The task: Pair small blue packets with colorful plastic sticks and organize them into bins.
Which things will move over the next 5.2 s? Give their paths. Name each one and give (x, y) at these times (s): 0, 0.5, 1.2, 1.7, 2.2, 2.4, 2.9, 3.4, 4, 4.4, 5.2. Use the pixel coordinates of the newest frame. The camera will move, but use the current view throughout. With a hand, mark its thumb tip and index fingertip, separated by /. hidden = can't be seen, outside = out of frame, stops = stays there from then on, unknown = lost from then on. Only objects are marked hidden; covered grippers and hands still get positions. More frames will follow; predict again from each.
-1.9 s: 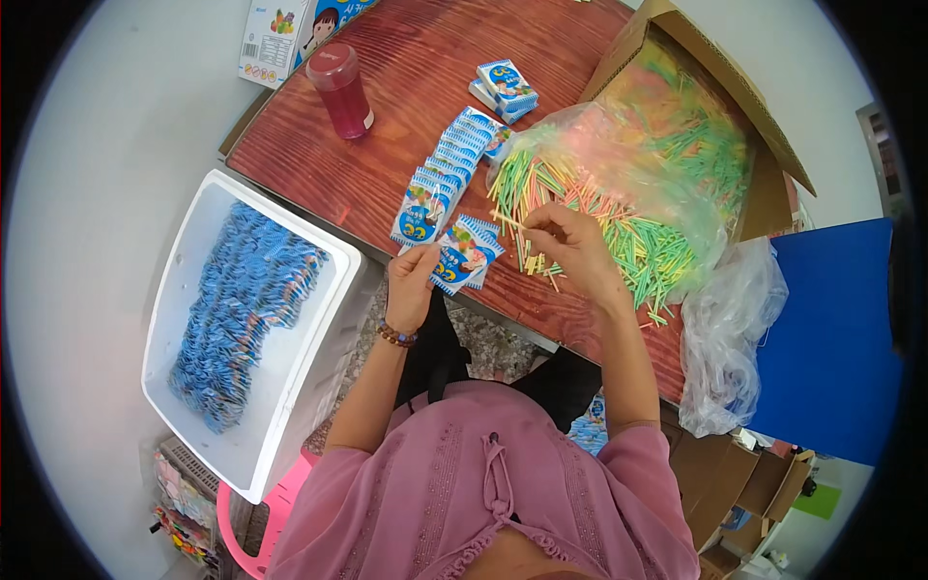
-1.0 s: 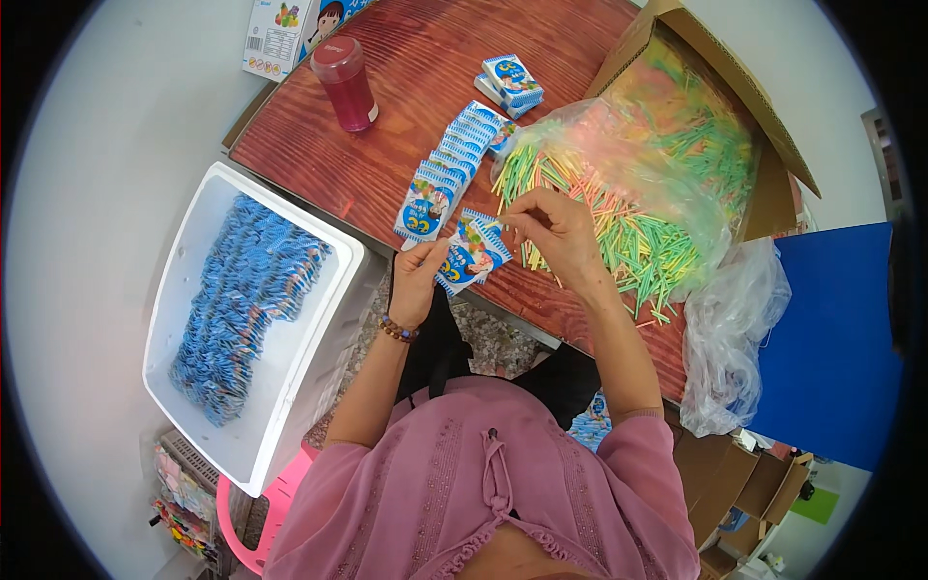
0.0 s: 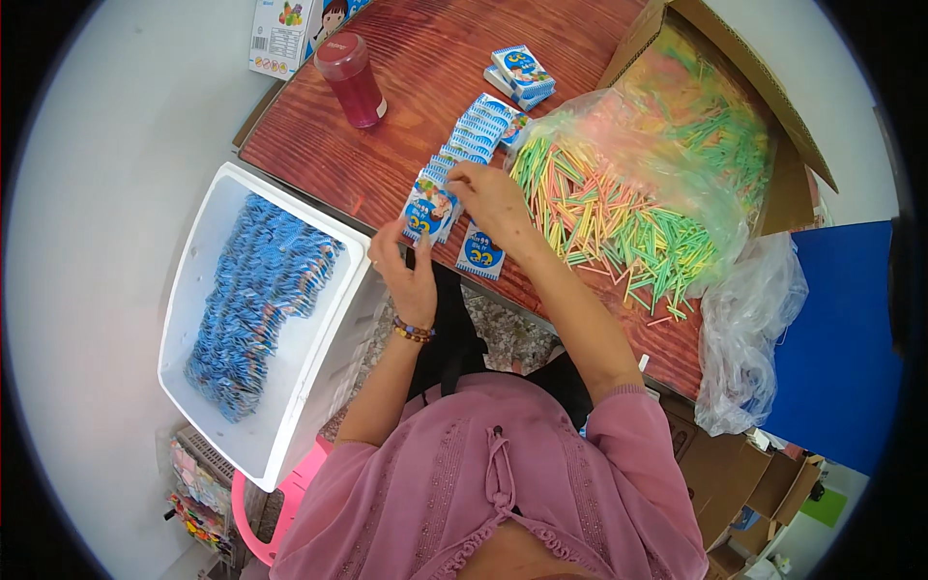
few blue printed packets: (481, 252) (492, 244) (541, 251) (556, 268) (574, 270) (585, 267) (582, 270) (553, 264) (530, 261) (534, 265) (588, 241)
left hand: (426, 238)/(405, 222) (469, 258)/(457, 251) (470, 235)/(477, 230) (495, 257)/(503, 253) (484, 247)/(495, 250) (482, 242)/(496, 248) (489, 246)/(504, 251) (480, 248)/(491, 259) (487, 252)/(497, 264) (487, 252)/(496, 261) (499, 226)/(517, 231)
right hand: (453, 187)/(460, 182) (501, 222)/(508, 214) (530, 261)/(530, 245) (534, 257)/(529, 251) (549, 261)/(547, 258) (551, 275)/(555, 255) (528, 288)/(528, 268) (565, 208)/(562, 198) (566, 156)/(569, 149) (577, 165)/(578, 155) (627, 204)/(611, 196)

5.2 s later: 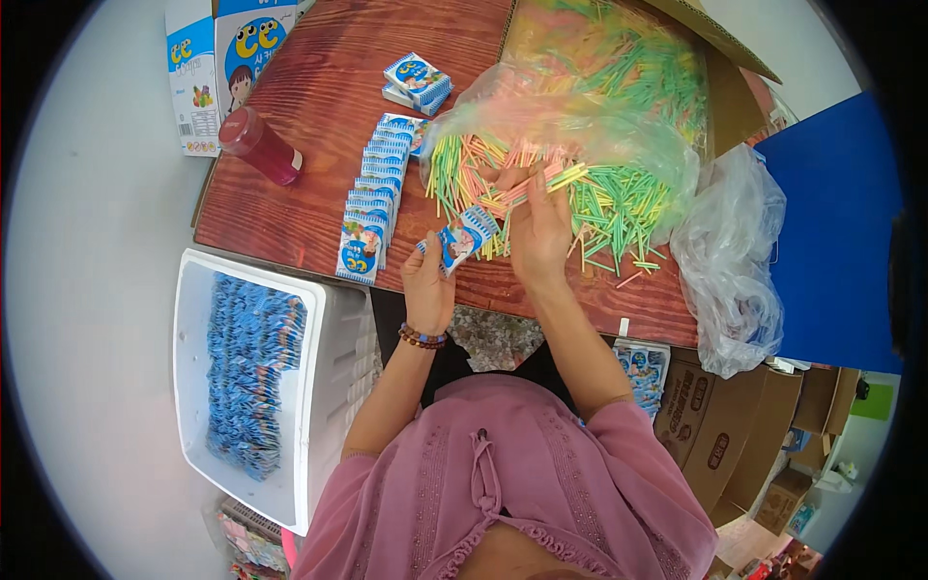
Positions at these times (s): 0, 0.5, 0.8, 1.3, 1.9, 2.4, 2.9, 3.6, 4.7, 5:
few blue printed packets: (463, 238) (456, 240) (460, 236) (461, 231) (439, 246) (450, 248) (452, 246) (446, 240) (418, 254) (410, 262)
small bunch of colorful sticks: (539, 184) (510, 207) (496, 216) hidden hidden hidden hidden hidden hidden hidden
yellow plastic stick: hidden hidden hidden hidden hidden (504, 224) (468, 231) hidden hidden hidden
left hand: (427, 237)/(446, 237) (427, 238)/(444, 229) (427, 235)/(445, 224) (430, 231)/(447, 222) (411, 245)/(428, 233) (419, 243)/(437, 235) (423, 242)/(441, 235) (419, 240)/(435, 225) (401, 259)/(409, 250) (383, 272)/(392, 258)
right hand: (535, 177)/(516, 174) (493, 205)/(476, 197) (505, 205)/(476, 196) (494, 199)/(471, 175) (521, 260)/(526, 255) (527, 224)/(524, 219) (476, 230)/(475, 225) (465, 237)/(467, 234) (431, 236)/(427, 236) (480, 239)/(487, 232)

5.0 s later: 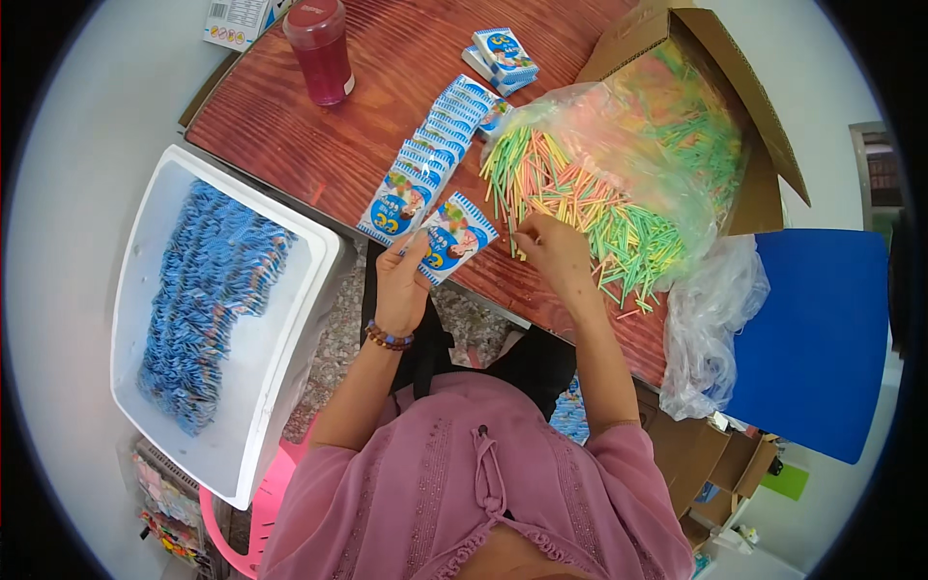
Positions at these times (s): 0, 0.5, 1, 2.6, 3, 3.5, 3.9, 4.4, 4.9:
few blue printed packets: (451, 238) (438, 255) (422, 261) (430, 266) (409, 203) hidden hidden hidden hidden
batch of overlapping blue packets: (434, 148) (434, 148) (434, 148) (434, 148) (446, 135) (438, 149) (414, 186) (412, 186) (390, 205)
pale green plastic stick: hidden (513, 222) (462, 239) hidden hidden hidden hidden hidden hidden
left hand: (419, 240)/(432, 227) (403, 246)/(421, 239) (384, 251)/(402, 248) (394, 260)/(415, 251) (434, 218)/(376, 173) (437, 205)/(374, 170) (433, 210)/(368, 182) (427, 202)/(368, 175) (418, 256)/(363, 228)
right hand: (520, 237)/(527, 232) (519, 234)/(526, 230) (470, 236)/(466, 229) (455, 274)/(450, 263) (418, 194)/(414, 190) (456, 103)/(480, 98) (428, 148)/(431, 145) (396, 217)/(405, 160) (389, 210)/(399, 165)

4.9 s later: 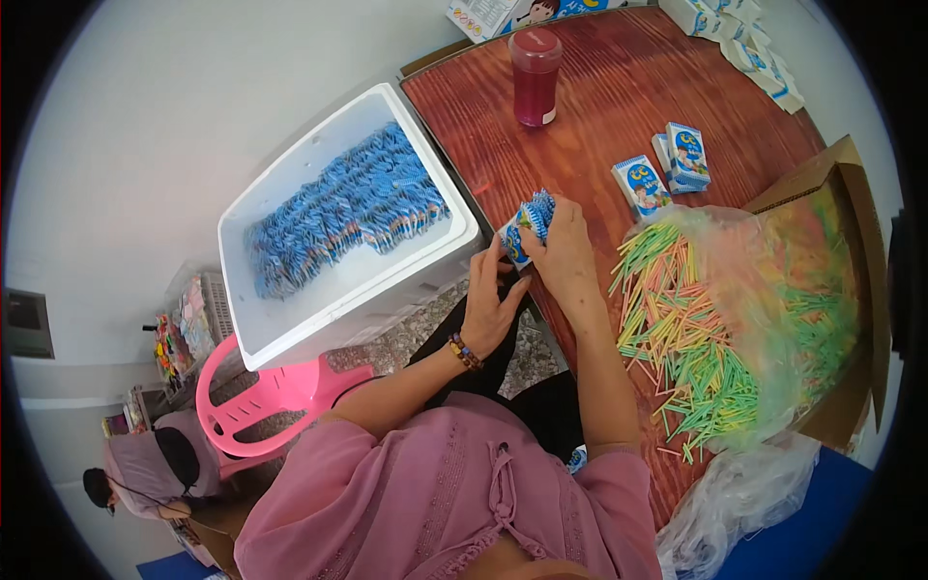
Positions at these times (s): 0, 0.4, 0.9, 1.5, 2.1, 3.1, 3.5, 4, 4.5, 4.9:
batch of overlapping blue packets: (529, 228) (534, 224) (353, 192) (353, 246) (355, 250) (367, 241) (356, 246) (356, 246) hidden hidden
stack of flat blue packets: (641, 188) (641, 188) (641, 188) (641, 188) (641, 188) (641, 188) (641, 188) (637, 185) (642, 187) (587, 184)
left hand: (528, 282)/(498, 233) (539, 277)/(517, 231) (366, 243)/(356, 209) (361, 272)/(364, 265) (362, 271)/(351, 263) (369, 261)/(361, 264) (356, 270)/(346, 272) (352, 273)/(343, 276) (318, 217)/(313, 236) (498, 192)/(504, 168)
right hand: (526, 231)/(552, 199) (529, 235)/(554, 201) (352, 206)/(375, 173) (358, 261)/(369, 236) (384, 258)/(382, 252) (382, 271)/(375, 264) (438, 222)/(432, 206) (642, 183)/(652, 183) (637, 208)/(660, 193) (596, 219)/(605, 166)

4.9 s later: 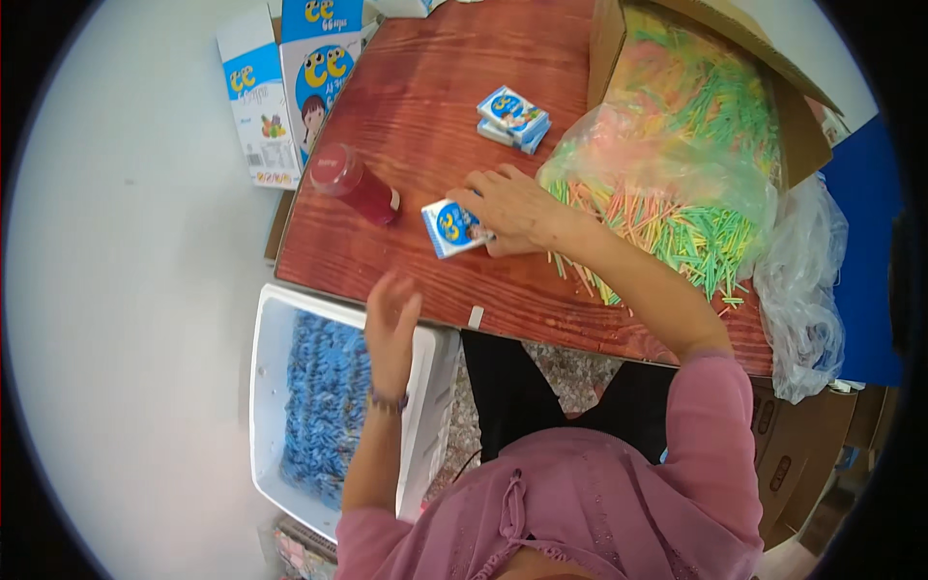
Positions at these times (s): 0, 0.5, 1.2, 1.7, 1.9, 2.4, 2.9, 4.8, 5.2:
stack of flat blue packets: (463, 225) (525, 278) (486, 205) stops
stack of flat blue packets: (513, 113) (513, 113) (495, 109) (487, 156) (523, 199) (640, 299) (709, 300) (700, 322) (687, 325)
left hand: (412, 298)/(399, 275) (508, 275)/(506, 263) (472, 193)/(462, 190) (448, 156)/(449, 152) (496, 173)/(500, 176) (611, 246)/(619, 240) (691, 256)/(677, 249) (673, 273)/(673, 281) (661, 270)/(663, 283)
right hand: (495, 237)/(460, 196) (537, 284)/(532, 266) (496, 139)/(506, 103) (516, 187)/(483, 130) (546, 234)/(550, 160) (673, 271)/(655, 285) (718, 297)/(713, 272) (700, 328)/(708, 306) (696, 330)/(696, 309)

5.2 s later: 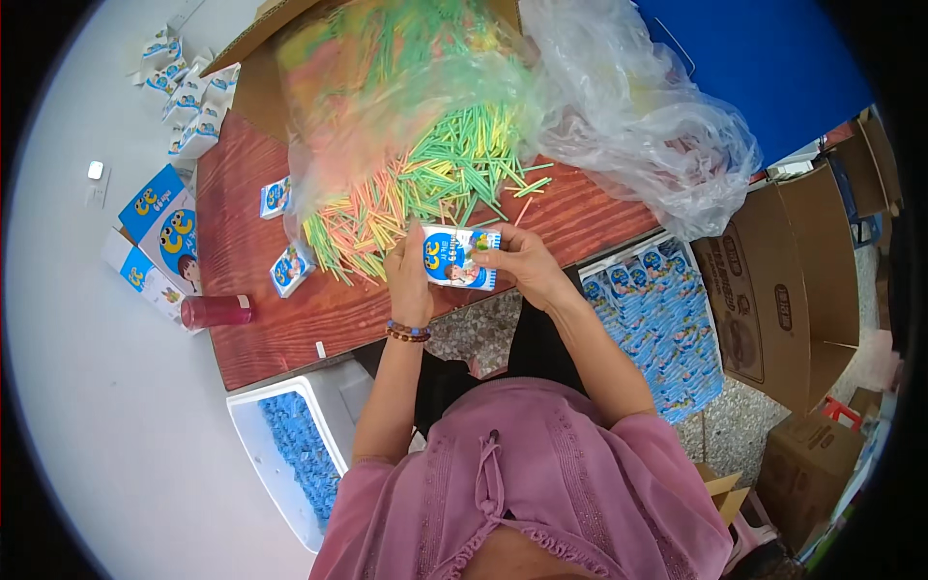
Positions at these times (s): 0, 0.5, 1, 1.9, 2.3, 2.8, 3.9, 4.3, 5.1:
stack of flat blue packets: (461, 257) (448, 304) (411, 320) (307, 302) (297, 282) (286, 294) (294, 289) stops
pile of colorful plastic sticks: (416, 188) (416, 188) (416, 188) (416, 188) (416, 188) (416, 188) (425, 187) (443, 178) (466, 164)
left hand: (409, 226)/(430, 231) (416, 251)/(439, 265) (398, 270)/(416, 286) (292, 292)/(309, 299) (289, 271)/(307, 277) (277, 283)/(296, 285) (327, 216)/(303, 220) (339, 197)/(326, 202) (370, 172)/(352, 182)
right hand: (478, 254)/(476, 232) (476, 280)/(465, 269) (470, 304)/(466, 298) (505, 352)/(506, 345) (479, 361)/(481, 353) (488, 363)/(488, 350) (367, 283)/(357, 267) (363, 267)/(346, 242) (404, 225)/(385, 205)

